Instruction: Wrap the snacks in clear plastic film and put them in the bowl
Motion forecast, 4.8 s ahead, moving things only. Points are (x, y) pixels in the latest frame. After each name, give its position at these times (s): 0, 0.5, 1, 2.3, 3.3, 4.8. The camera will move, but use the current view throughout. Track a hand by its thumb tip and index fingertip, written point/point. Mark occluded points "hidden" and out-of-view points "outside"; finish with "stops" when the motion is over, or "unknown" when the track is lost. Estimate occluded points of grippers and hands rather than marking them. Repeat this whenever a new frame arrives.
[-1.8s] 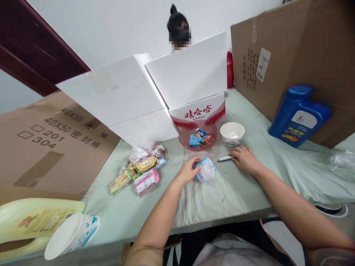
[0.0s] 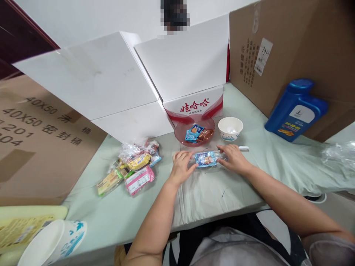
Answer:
blue snack packet: (207, 159) (207, 160) (206, 159) (199, 130) (194, 133) (194, 133)
clear plastic film sheet: (206, 160) (205, 173) (204, 176) (205, 177) (205, 188) (201, 175)
left hand: (194, 162)/(194, 153) (197, 186)/(199, 187) (198, 165)/(201, 157) (196, 138)/(196, 138) (179, 224)/(184, 225) (192, 183)/(192, 173)
right hand: (219, 157)/(217, 148) (226, 187)/(222, 186) (216, 171)/(211, 156) (218, 166)/(215, 157) (246, 203)/(245, 205) (219, 159)/(219, 158)

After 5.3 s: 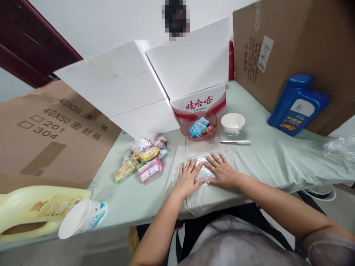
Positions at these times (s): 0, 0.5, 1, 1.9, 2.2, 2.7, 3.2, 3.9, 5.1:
clear plastic film sheet: (202, 170) (207, 169) (212, 176) (211, 175) (215, 175) (217, 173) (221, 184) (211, 163) (209, 159)
left hand: (203, 179)/(202, 163) (184, 194)/(184, 183) (190, 206)/(189, 192) (184, 172)/(181, 168) (196, 180)/(199, 176) (200, 183)/(201, 173) (215, 180)/(215, 164) (200, 172)/(208, 175) (212, 178)/(211, 171)
right hand: (206, 181)/(203, 162) (236, 196)/(228, 174) (243, 186)/(239, 186) (238, 166)/(239, 167) (231, 170)/(231, 162) (231, 187)/(229, 165) (244, 205)/(236, 206) (208, 153)/(205, 150) (207, 158)/(206, 154)

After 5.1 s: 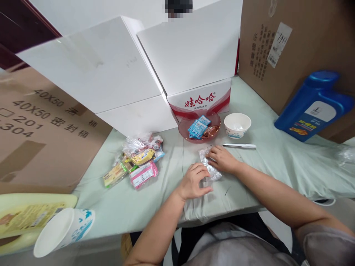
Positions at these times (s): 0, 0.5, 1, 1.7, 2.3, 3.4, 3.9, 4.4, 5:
clear plastic film sheet: (209, 164) (203, 159) (206, 165) (207, 165) (207, 167) (224, 119) hidden hidden hidden
clear plastic film sheet: (134, 145) (134, 145) (134, 145) (134, 145) (134, 145) (134, 145) (134, 145) (134, 145) (126, 146)
silver utility knife: (240, 146) (240, 146) (240, 146) (240, 146) (240, 146) (240, 146) (240, 146) (234, 145) (227, 146)
left hand: (213, 187)/(211, 178) (200, 170)/(203, 170) (197, 172)/(201, 160) (204, 173)/(207, 172) (205, 174)/(208, 172) (219, 127)/(221, 127) (238, 129)/(235, 126) (134, 147)/(124, 141) (124, 145)/(120, 147)
right hand: (208, 163)/(206, 158) (206, 177)/(206, 172) (208, 164)/(209, 165) (207, 162)/(208, 160) (208, 164)/(205, 163) (211, 157)/(210, 157) (214, 157)/(211, 155) (240, 149)/(238, 142) (234, 145)/(230, 147)

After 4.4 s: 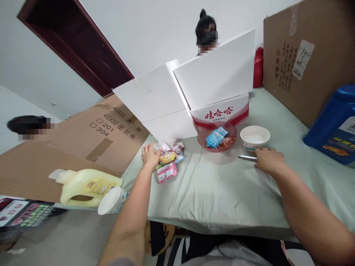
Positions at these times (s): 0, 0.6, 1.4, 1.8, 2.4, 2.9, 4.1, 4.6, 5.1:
red-brown snack packet: (164, 149) (159, 148) (221, 177) (221, 176) (211, 169) (212, 171) (212, 172) (213, 173) (213, 139)
clear plastic film sheet: (163, 147) (158, 148) (221, 177) (218, 175) (205, 170) (214, 176) (212, 180) (213, 187) (213, 184)
silver utility knife: (251, 158) (244, 158) (226, 164) (246, 161) (257, 158) stops
left hand: (162, 149)/(156, 144) (157, 146)/(154, 148) (215, 176)/(216, 167) (208, 171)/(210, 161) (188, 158)/(193, 158) (206, 171)/(207, 168) (201, 156)/(201, 154) (214, 184)/(214, 170) (216, 142)/(213, 138)
right hand: (257, 163)/(256, 155) (251, 158)/(247, 159) (232, 166)/(225, 164) (245, 161)/(238, 158) (232, 163)/(230, 165) (228, 173)/(232, 174) (223, 171)/(221, 162) (229, 187)/(221, 162) (229, 188)/(223, 165)

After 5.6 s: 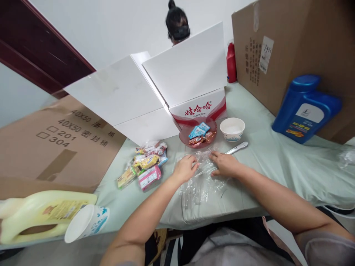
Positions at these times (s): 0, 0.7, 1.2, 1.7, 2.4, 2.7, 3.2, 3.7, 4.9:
clear plastic film sheet: (202, 180) (195, 178) (194, 179) (196, 172) (195, 170) (195, 170) (192, 170) (192, 168) (197, 173)
left hand: (196, 161)/(195, 161) (178, 200)/(181, 200) (170, 187)/(171, 187) (170, 175)/(170, 170) (195, 183)/(196, 173) (206, 191)/(205, 174) (184, 188)/(177, 173) (168, 189)/(173, 188) (187, 182)/(193, 175)
right hand: (212, 176)/(208, 157) (219, 197)/(209, 181) (217, 181)/(215, 183) (216, 157)/(212, 154) (213, 158)/(214, 156) (213, 155)/(211, 152) (212, 185)/(202, 163) (219, 172)/(218, 176) (215, 164)/(216, 164)

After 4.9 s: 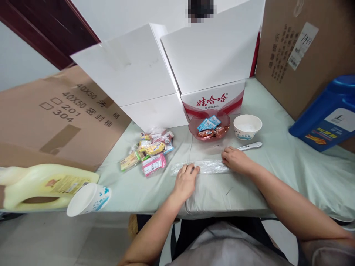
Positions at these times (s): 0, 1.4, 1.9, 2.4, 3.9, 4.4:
clear plastic film sheet: (203, 167) (212, 166) (213, 162) stops
left hand: (192, 174)/(199, 168) (202, 159)/(202, 152) (208, 151)/(209, 146) (209, 151)/(211, 146) (210, 166)/(213, 163) (209, 166)/(211, 158)
right hand: (224, 160)/(224, 160) (217, 175)/(211, 164) (217, 171)/(212, 158) (218, 164)/(215, 159) (216, 154)/(216, 154) (214, 161)/(209, 157)

